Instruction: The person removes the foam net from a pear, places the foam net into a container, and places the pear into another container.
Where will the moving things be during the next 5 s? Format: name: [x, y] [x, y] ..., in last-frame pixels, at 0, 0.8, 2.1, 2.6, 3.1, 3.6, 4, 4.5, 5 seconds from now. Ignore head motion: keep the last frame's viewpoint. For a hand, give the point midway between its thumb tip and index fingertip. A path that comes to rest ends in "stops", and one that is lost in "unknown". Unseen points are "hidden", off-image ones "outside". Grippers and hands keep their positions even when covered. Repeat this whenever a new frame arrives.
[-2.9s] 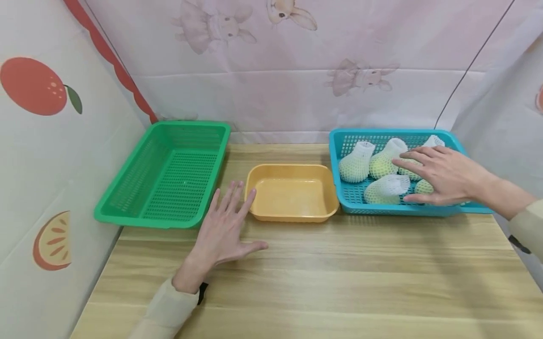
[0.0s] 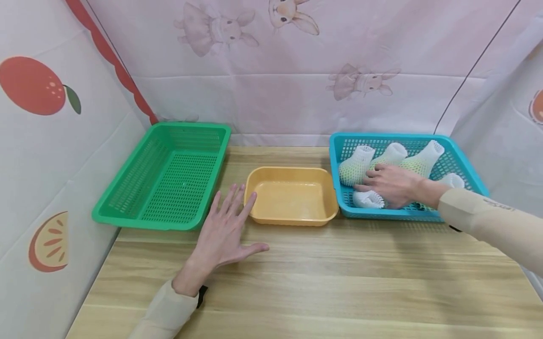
green pear: [374, 199] [374, 194] [358, 188] [346, 201] [332, 222] [318, 238] [313, 251] [311, 259] [311, 259]
white foam net: [369, 199] [369, 194] [356, 189] [347, 203] [335, 224] [321, 241] [314, 253] [312, 259] [311, 260]
right hand: [363, 196] [367, 193] [356, 187] [346, 202] [332, 222] [319, 241] [312, 251] [308, 258] [307, 259]

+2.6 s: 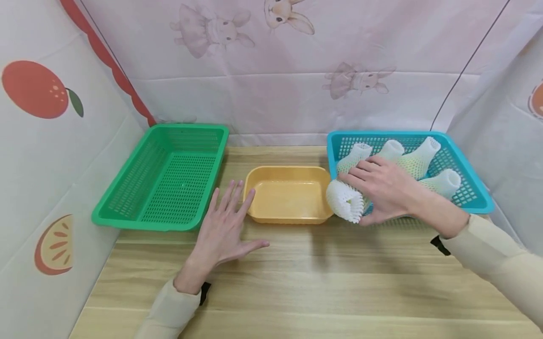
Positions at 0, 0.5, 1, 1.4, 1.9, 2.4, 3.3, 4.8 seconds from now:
green pear: [344, 199] [331, 220] [317, 236] [312, 249] [311, 257] [311, 258] [312, 257] [307, 242]
white foam net: [344, 201] [333, 222] [319, 239] [313, 251] [312, 257] [311, 258] [314, 255] [314, 244]
left hand: [257, 214] [258, 215] [258, 217] [258, 217] [259, 216] [260, 216] [260, 217] [266, 225]
right hand: [344, 200] [330, 220] [318, 239] [311, 249] [307, 256] [307, 257] [310, 257] [307, 244]

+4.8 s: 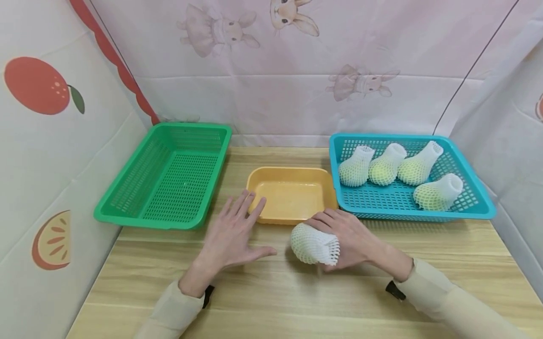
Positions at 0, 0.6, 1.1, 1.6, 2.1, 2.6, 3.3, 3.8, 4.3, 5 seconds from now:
green pear: [308, 243] [305, 239] [302, 237] [300, 237] [299, 238] [295, 237] [292, 234] [294, 232] stops
white foam net: [315, 245] [313, 242] [312, 240] [311, 239] [312, 241] [309, 240] [304, 235] [303, 233] stops
left hand: [267, 225] [283, 234] [292, 238] [292, 235] [290, 238] [288, 239] [284, 233] [285, 231] [286, 229] [290, 226]
right hand: [308, 245] [306, 241] [304, 240] [299, 234] [298, 234] [303, 231] [303, 236] [297, 225] [295, 227] [293, 229]

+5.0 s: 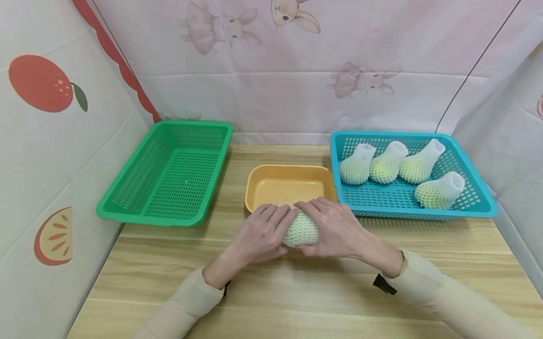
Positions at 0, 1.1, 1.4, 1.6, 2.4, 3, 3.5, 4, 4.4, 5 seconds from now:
green pear: [298, 228] [305, 226] [304, 228] [303, 229] [299, 229] [295, 228] [289, 222] [282, 219] [274, 218] [259, 218]
white foam net: [302, 228] [311, 227] [311, 229] [310, 229] [304, 229] [302, 229] [299, 223] [297, 219] [301, 216] [300, 210]
left hand: [291, 224] [283, 223] [285, 224] [286, 226] [287, 227] [286, 227] [280, 221] [276, 218] [266, 218] [248, 219]
right hand: [293, 227] [303, 228] [302, 230] [300, 230] [296, 229] [293, 227] [294, 221] [295, 217] [299, 214] [301, 208]

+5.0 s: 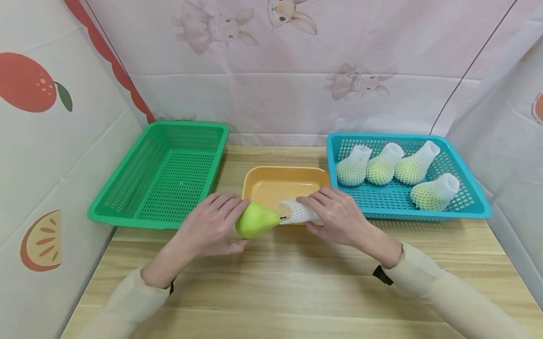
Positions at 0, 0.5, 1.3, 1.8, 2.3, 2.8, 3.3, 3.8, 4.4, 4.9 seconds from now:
green pear: [255, 220] [247, 221] [244, 221] [243, 221] [242, 220] [238, 216] [228, 208] [216, 190] [200, 169] [189, 155]
white foam net: [297, 212] [293, 200] [286, 193] [287, 185] [292, 189] [300, 205] stops
right hand: [297, 210] [293, 197] [285, 191] [292, 184] [294, 192] [294, 195] [305, 206] [315, 212] [325, 219] [327, 220]

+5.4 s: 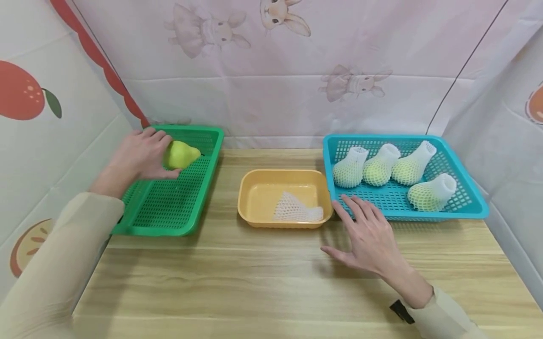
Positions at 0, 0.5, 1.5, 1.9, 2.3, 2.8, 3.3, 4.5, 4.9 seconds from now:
green pear: [180, 154] [179, 158] [185, 172] [183, 173] stops
left hand: [171, 158] [171, 161] [178, 172] [174, 173] [174, 172] [179, 163] [182, 166] [217, 185] [234, 203]
right hand: [323, 223] [323, 222] [323, 222] [324, 222] [324, 222] [330, 220] [344, 217] [406, 204] [427, 196]

